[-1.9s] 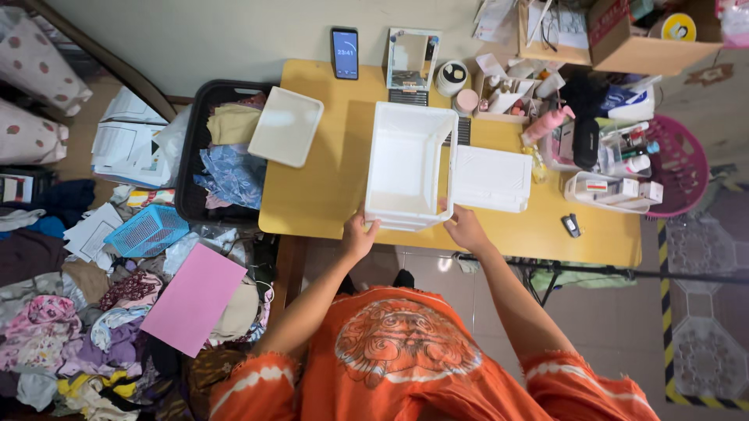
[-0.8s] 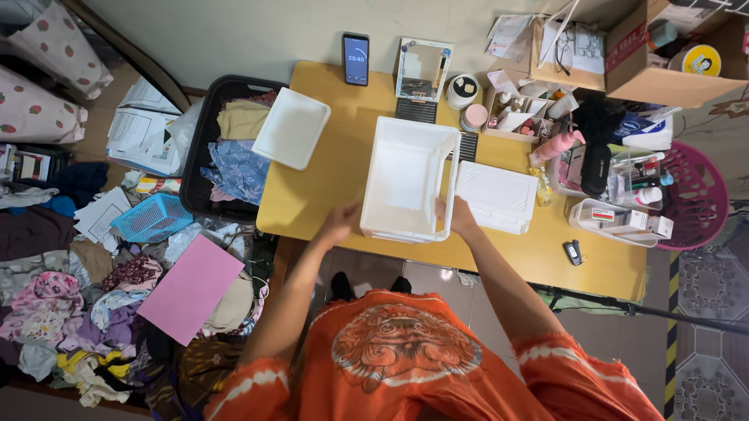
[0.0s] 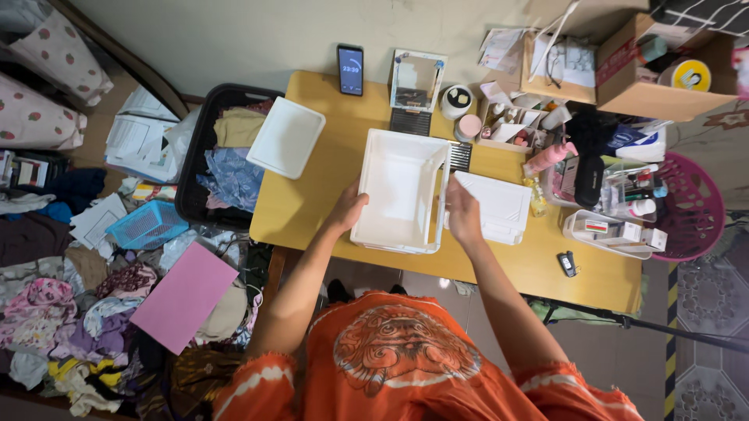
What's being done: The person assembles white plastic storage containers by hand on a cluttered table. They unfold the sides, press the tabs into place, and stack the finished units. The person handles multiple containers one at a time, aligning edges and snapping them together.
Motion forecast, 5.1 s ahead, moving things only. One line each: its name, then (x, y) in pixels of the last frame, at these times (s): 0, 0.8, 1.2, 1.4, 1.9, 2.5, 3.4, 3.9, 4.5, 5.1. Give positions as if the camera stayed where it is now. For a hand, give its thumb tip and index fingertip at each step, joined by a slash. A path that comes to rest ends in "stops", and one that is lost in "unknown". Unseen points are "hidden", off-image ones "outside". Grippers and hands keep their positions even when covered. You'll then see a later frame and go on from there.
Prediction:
stacked white plastic storage containers: (400, 192) (404, 183) (398, 187) (377, 183) (336, 174) (334, 178) (319, 181) stops
white foldable plastic container: (490, 208) (490, 208) (490, 208) (490, 208) (490, 208) (490, 208) (490, 208) (490, 208) (510, 217) (505, 219)
left hand: (365, 197)/(374, 169) (357, 193)/(369, 190) (358, 197)/(371, 194) (340, 197)/(349, 190) (296, 188)/(314, 187) (280, 202)/(292, 204) (436, 256)/(436, 248) (464, 236)/(457, 227) (491, 200)/(484, 177) (486, 195)/(484, 177)
right hand: (451, 189)/(448, 177) (431, 206)/(426, 201) (418, 218)/(415, 206) (397, 217)/(397, 201) (357, 209)/(359, 195) (365, 210)/(376, 201) (488, 269)/(494, 260) (517, 270)/(523, 266) (536, 250)/(550, 253) (532, 244)/(540, 248)

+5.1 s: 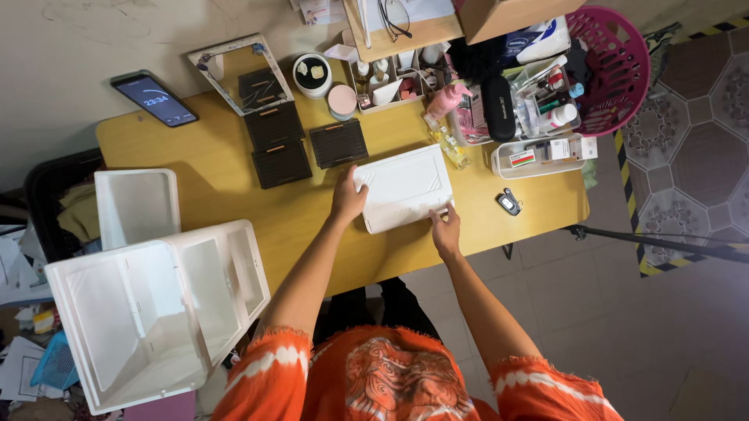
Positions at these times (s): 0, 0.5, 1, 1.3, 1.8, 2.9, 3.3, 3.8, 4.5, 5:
white foldable plastic container: (404, 188) (397, 207) (390, 205) (377, 210) (358, 221) (352, 223) (345, 226) (341, 229) (343, 228) (338, 222)
left hand: (364, 186)/(354, 166) (354, 222)/(345, 215) (354, 230)/(348, 221) (345, 245)/(342, 243) (342, 265)/(338, 262) (335, 267)/(320, 250) (332, 256)/(316, 245) (312, 268)/(317, 258) (315, 286)/(319, 266) (312, 281)/(318, 268)
right hand: (433, 211)/(447, 205) (428, 217)/(436, 207) (414, 219)/(416, 212) (403, 214)/(405, 205) (380, 220)/(378, 207) (355, 255)/(371, 238) (343, 266)/(349, 246) (343, 276)/(346, 256) (353, 269)/(351, 233) (348, 251)/(336, 215)

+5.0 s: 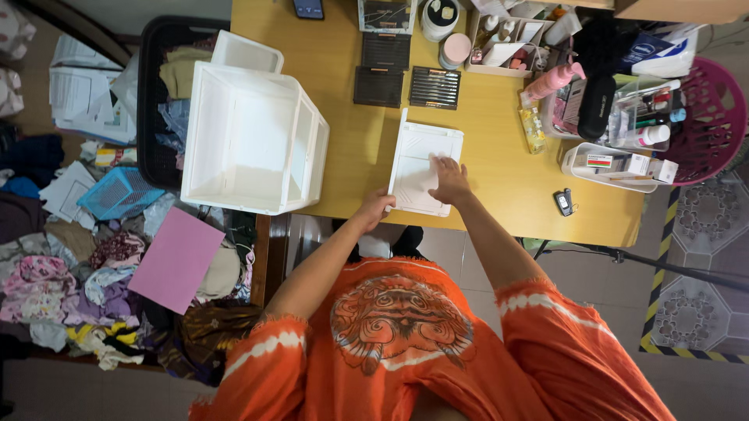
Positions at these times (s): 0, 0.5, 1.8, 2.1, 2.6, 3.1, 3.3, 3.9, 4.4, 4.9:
left hand: (393, 204)/(400, 195) (393, 192)/(396, 195) (395, 187)/(387, 204) (394, 187)/(387, 204) (394, 186)/(388, 205) (393, 188)/(392, 204) (393, 190)/(381, 208) stops
right hand: (430, 193)/(434, 156) (425, 191)/(425, 173) (411, 210)/(398, 203) (411, 209)/(397, 205) (411, 210)/(398, 206) (406, 206)/(399, 202) (405, 205)/(400, 201) (407, 212)/(393, 203) (408, 213)/(392, 203) (400, 217)/(398, 210)

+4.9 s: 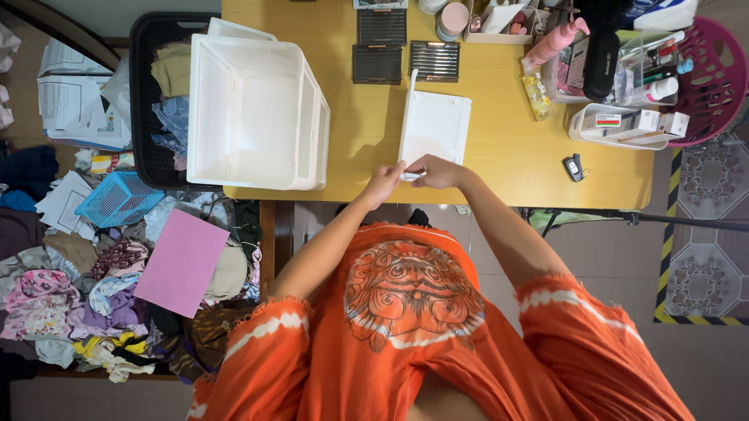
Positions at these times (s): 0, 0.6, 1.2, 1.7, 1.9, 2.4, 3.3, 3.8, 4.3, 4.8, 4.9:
white foldable plastic container: (434, 131) (435, 135) (432, 136) (431, 135) (432, 133) (428, 131) (428, 132) (431, 146) (426, 143) (433, 151) (435, 151)
left hand: (404, 162)/(396, 182) (404, 164)/(395, 184) (402, 165)/(408, 178) (402, 165)/(404, 182) (400, 166)/(390, 185) (399, 164)/(401, 181) (396, 167)/(389, 190) (400, 161)/(395, 164) (404, 157)/(399, 152) (412, 148)/(397, 129) (412, 151)/(402, 132)
right hand: (414, 186)/(412, 181) (412, 185)/(405, 177) (398, 185)/(400, 177) (401, 185)/(398, 177) (417, 187)/(407, 174) (414, 188)/(415, 182) (406, 192)/(404, 180) (449, 172)/(454, 160) (445, 173)/(448, 165) (445, 158)/(461, 150) (445, 158)/(463, 152)

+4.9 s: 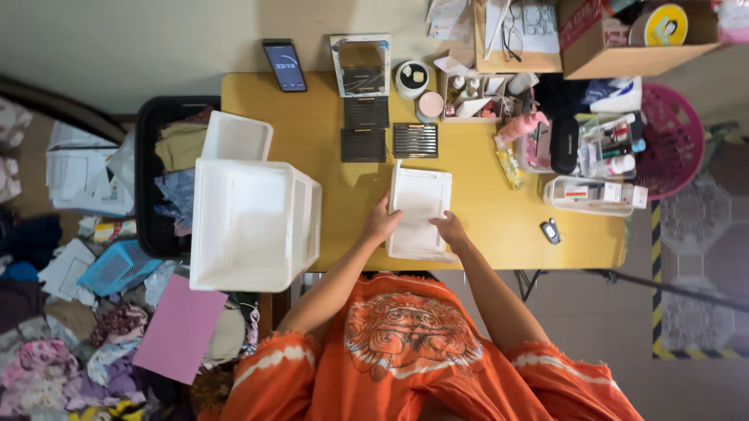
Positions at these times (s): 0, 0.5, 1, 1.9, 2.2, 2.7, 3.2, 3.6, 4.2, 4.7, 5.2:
left hand: (397, 215)/(387, 196) (403, 220)/(400, 191) (403, 217)/(401, 188) (399, 208)/(388, 179) (392, 191)/(384, 158) (389, 191)/(385, 161) (390, 200)/(383, 170) (392, 198)/(383, 169) (393, 191)/(392, 175) stops
right hand: (428, 219)/(446, 210) (431, 222)/(451, 217) (434, 216)/(441, 221) (435, 208)/(443, 209) (432, 202)/(428, 206) (421, 206)/(418, 213) (412, 196)/(432, 224) (423, 207)/(427, 221) (416, 198)/(419, 204) (416, 204)/(427, 212) (406, 235)/(425, 196)

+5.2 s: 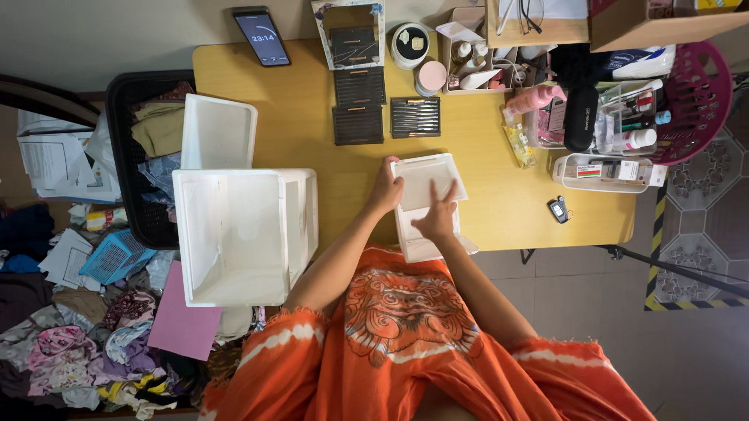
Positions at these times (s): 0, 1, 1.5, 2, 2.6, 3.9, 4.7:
right hand: (414, 223)/(434, 181) (419, 214)/(400, 177) (421, 200)/(408, 180) (409, 172)/(410, 166) (401, 171)/(402, 166) (394, 171)/(388, 164) (407, 186)/(405, 178)

